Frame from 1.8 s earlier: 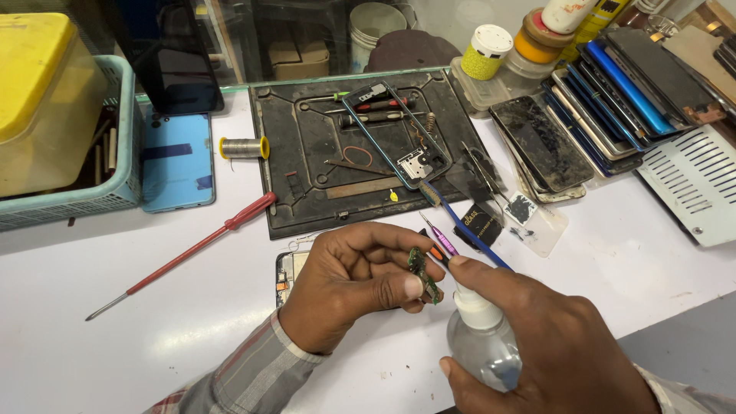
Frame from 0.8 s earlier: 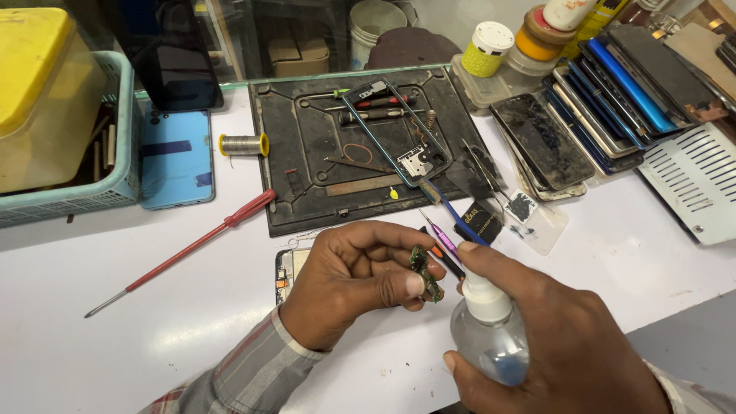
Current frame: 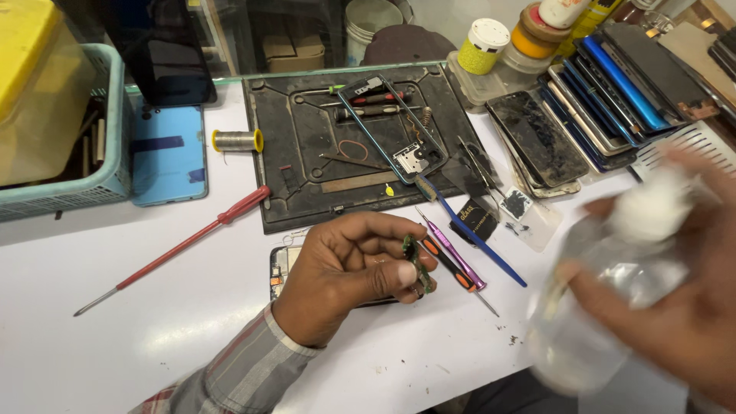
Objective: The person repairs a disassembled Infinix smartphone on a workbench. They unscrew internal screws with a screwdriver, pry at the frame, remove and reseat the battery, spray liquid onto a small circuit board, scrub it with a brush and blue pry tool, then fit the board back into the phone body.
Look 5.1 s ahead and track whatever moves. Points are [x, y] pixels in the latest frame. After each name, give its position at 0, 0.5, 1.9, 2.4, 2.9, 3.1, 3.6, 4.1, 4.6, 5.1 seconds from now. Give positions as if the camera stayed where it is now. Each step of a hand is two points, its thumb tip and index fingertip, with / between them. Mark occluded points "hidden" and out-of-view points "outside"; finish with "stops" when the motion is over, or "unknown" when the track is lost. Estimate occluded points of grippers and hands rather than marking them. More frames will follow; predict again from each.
small green circuit board: [417, 265] [395, 238] [385, 226] [391, 231] [395, 238] [393, 238] [398, 245] [408, 258] [400, 247] [396, 240]
clear spray bottle: [606, 293] [668, 181] [643, 200] stops
blue brush: [470, 233] [470, 233] [465, 258] [468, 266] [469, 270] [470, 271] [471, 276] [490, 260] [482, 275] [481, 279]
left hand: [407, 269]/[417, 234] [385, 239]/[393, 210] [376, 228]/[384, 202] [380, 234]/[388, 211] [384, 240]/[394, 215] [382, 237]/[392, 211] [390, 249]/[400, 223] [393, 253]/[405, 227] [383, 245]/[395, 218] [380, 239]/[392, 213]
right hand: [578, 274]/[630, 200] [684, 156]/[719, 140] [462, 303]/[450, 268] [460, 310]/[450, 274] [458, 311]/[450, 274] [464, 314]/[455, 281] [457, 314]/[449, 280] [469, 303]/[467, 270] [462, 316]/[457, 283] [466, 318]/[462, 287]

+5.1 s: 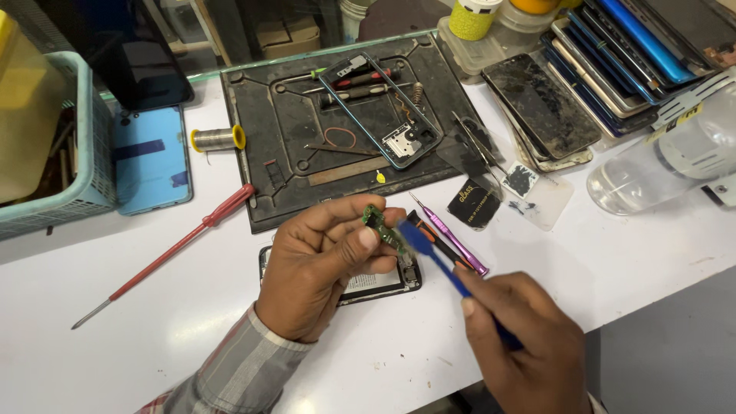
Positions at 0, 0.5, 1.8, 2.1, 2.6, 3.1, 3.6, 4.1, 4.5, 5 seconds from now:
small green circuit board: [384, 231] [389, 232] [384, 236] [388, 242] [389, 237] [397, 245] [396, 238] [390, 229] [391, 230] [382, 218]
left hand: [366, 231]/[379, 202] [373, 230]/[379, 217] [373, 243]/[380, 213] [378, 248]/[386, 222] [378, 246]/[391, 214] [380, 244]/[394, 218] [378, 239]/[389, 212] [373, 233]/[384, 205] [376, 234]/[387, 205] [362, 226]/[376, 197]
right hand: [466, 308]/[460, 275] [465, 304]/[459, 270] [460, 304]/[456, 270] [459, 308]/[452, 275] [465, 300]/[461, 267] [463, 296]/[458, 261] [467, 295]/[464, 259] [463, 297]/[460, 264] [466, 296]/[462, 261] [465, 306]/[460, 276]

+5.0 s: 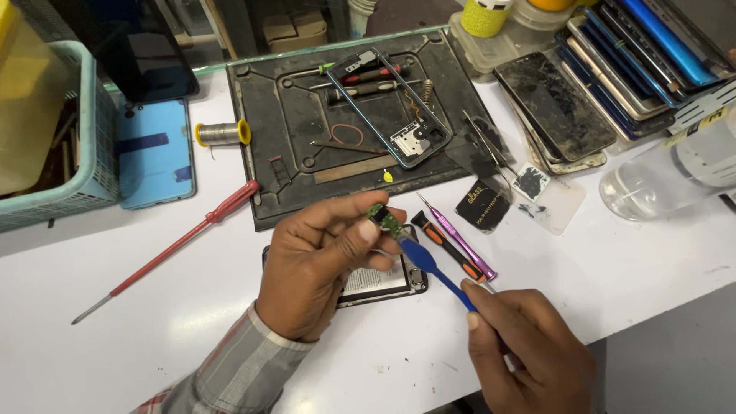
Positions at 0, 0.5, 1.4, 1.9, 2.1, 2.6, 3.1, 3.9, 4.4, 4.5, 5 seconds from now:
small green circuit board: [386, 222] [389, 224] [401, 232] [407, 238] [404, 241] [414, 263] [414, 262] [407, 256] stops
blue brush: [457, 292] [462, 291] [459, 298] [462, 300] [468, 284] [463, 287] [462, 288] [458, 289] [449, 285] [460, 275] [455, 283]
left hand: [366, 230]/[380, 200] [368, 230]/[382, 199] [379, 237]/[394, 207] [384, 240]/[400, 213] [393, 249]/[408, 219] [395, 251]/[408, 230] [396, 253]/[406, 236] [393, 250]/[403, 231] stops

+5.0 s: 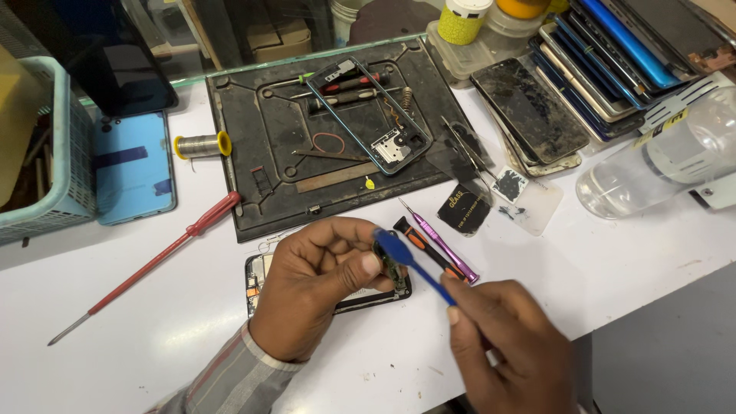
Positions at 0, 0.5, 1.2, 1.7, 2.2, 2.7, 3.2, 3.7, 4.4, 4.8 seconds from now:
small green circuit board: [390, 263] [380, 251] [383, 249] [378, 244] [370, 236] [362, 227] [368, 232] [372, 243] [383, 253] [369, 234]
blue brush: [437, 286] [431, 295] [427, 281] [432, 281] [435, 289] [430, 293] [433, 296] [425, 286] [423, 278] [438, 298]
left hand: [371, 257]/[381, 239] [365, 255]/[378, 231] [363, 250]/[376, 226] [362, 246]/[374, 218] [350, 239]/[364, 211] [342, 234]/[357, 206] [352, 244]/[364, 216] [363, 251]/[374, 223] [363, 249]/[377, 221] [350, 237]/[364, 210]

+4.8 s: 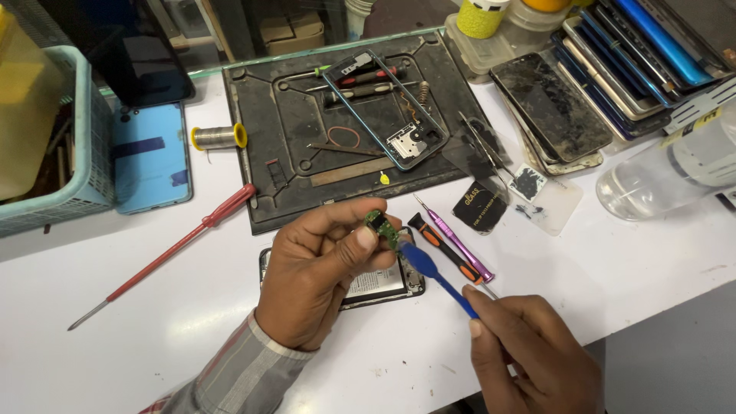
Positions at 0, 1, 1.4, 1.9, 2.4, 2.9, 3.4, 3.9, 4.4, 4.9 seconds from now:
small green circuit board: [384, 230] [385, 228] [385, 228] [405, 252] [401, 246] [397, 231] [394, 231] [404, 241] [417, 264] [469, 241]
blue brush: [457, 297] [451, 293] [449, 289] [446, 270] [483, 252] [515, 212] [537, 206] stops
purple precision screwdriver: [457, 240] [457, 240] [457, 240] [457, 240] [457, 240] [457, 240] [457, 240] [492, 206] [494, 189] [494, 189]
black and orange screwdriver: [450, 252] [450, 252] [450, 252] [450, 252] [450, 252] [450, 252] [450, 252] [494, 227] [475, 207] [461, 192]
opened Infinix phone body with battery: [359, 281] [359, 281] [359, 281] [359, 281] [359, 281] [359, 281] [359, 281] [359, 281] [359, 281] [361, 264]
left hand: [365, 233]/[380, 206] [367, 235]/[382, 208] [369, 237]/[383, 207] [382, 247]/[394, 222] [378, 244]/[392, 216] [374, 229]/[391, 203] [378, 228]/[392, 205] [387, 236]/[396, 202] [399, 255]/[400, 196] [398, 313]/[389, 207]
right hand: [470, 323]/[465, 290] [467, 319]/[463, 287] [467, 319]/[464, 285] [466, 301]/[462, 267] [498, 275]/[500, 242] [528, 232]/[527, 208] [454, 262]/[466, 218] [471, 253]/[472, 204] [420, 302]/[413, 225] [470, 273]/[476, 206]

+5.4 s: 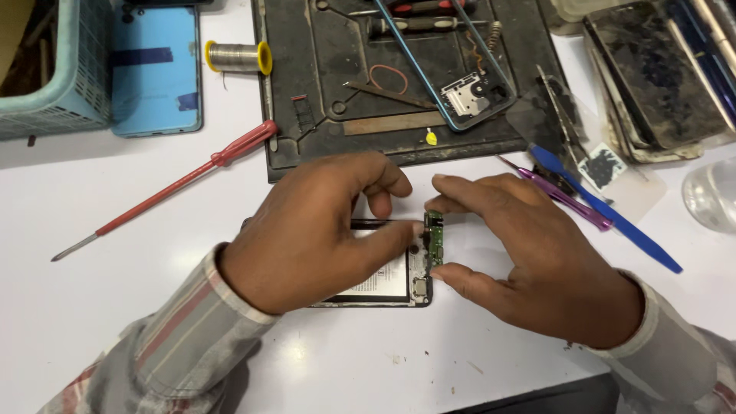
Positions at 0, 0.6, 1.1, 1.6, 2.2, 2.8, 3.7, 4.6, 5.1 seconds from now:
small green circuit board: [435, 240] [432, 213] [443, 213] [459, 222] [448, 234] [437, 237] [432, 240] [430, 239] [426, 238]
opened Infinix phone body with battery: [362, 273] [345, 232] [345, 232] [345, 232] [345, 232] [345, 232] [364, 256] [363, 255] [376, 254]
left hand: [409, 238]/[395, 198] [421, 192]/[415, 206] [431, 196]/[426, 215] [357, 116]/[351, 119] [297, 70]/[286, 78] [335, 101]/[323, 107] [395, 198]/[380, 176] [394, 198]/[381, 174] [406, 223]/[382, 199]
right hand: [444, 276]/[441, 182] [441, 260]/[462, 160] [450, 252]/[462, 183] [471, 256]/[470, 202] [462, 269]/[454, 214] [451, 272]/[444, 219] [446, 276]/[441, 217] [455, 252]/[441, 211] [448, 244]/[437, 220]

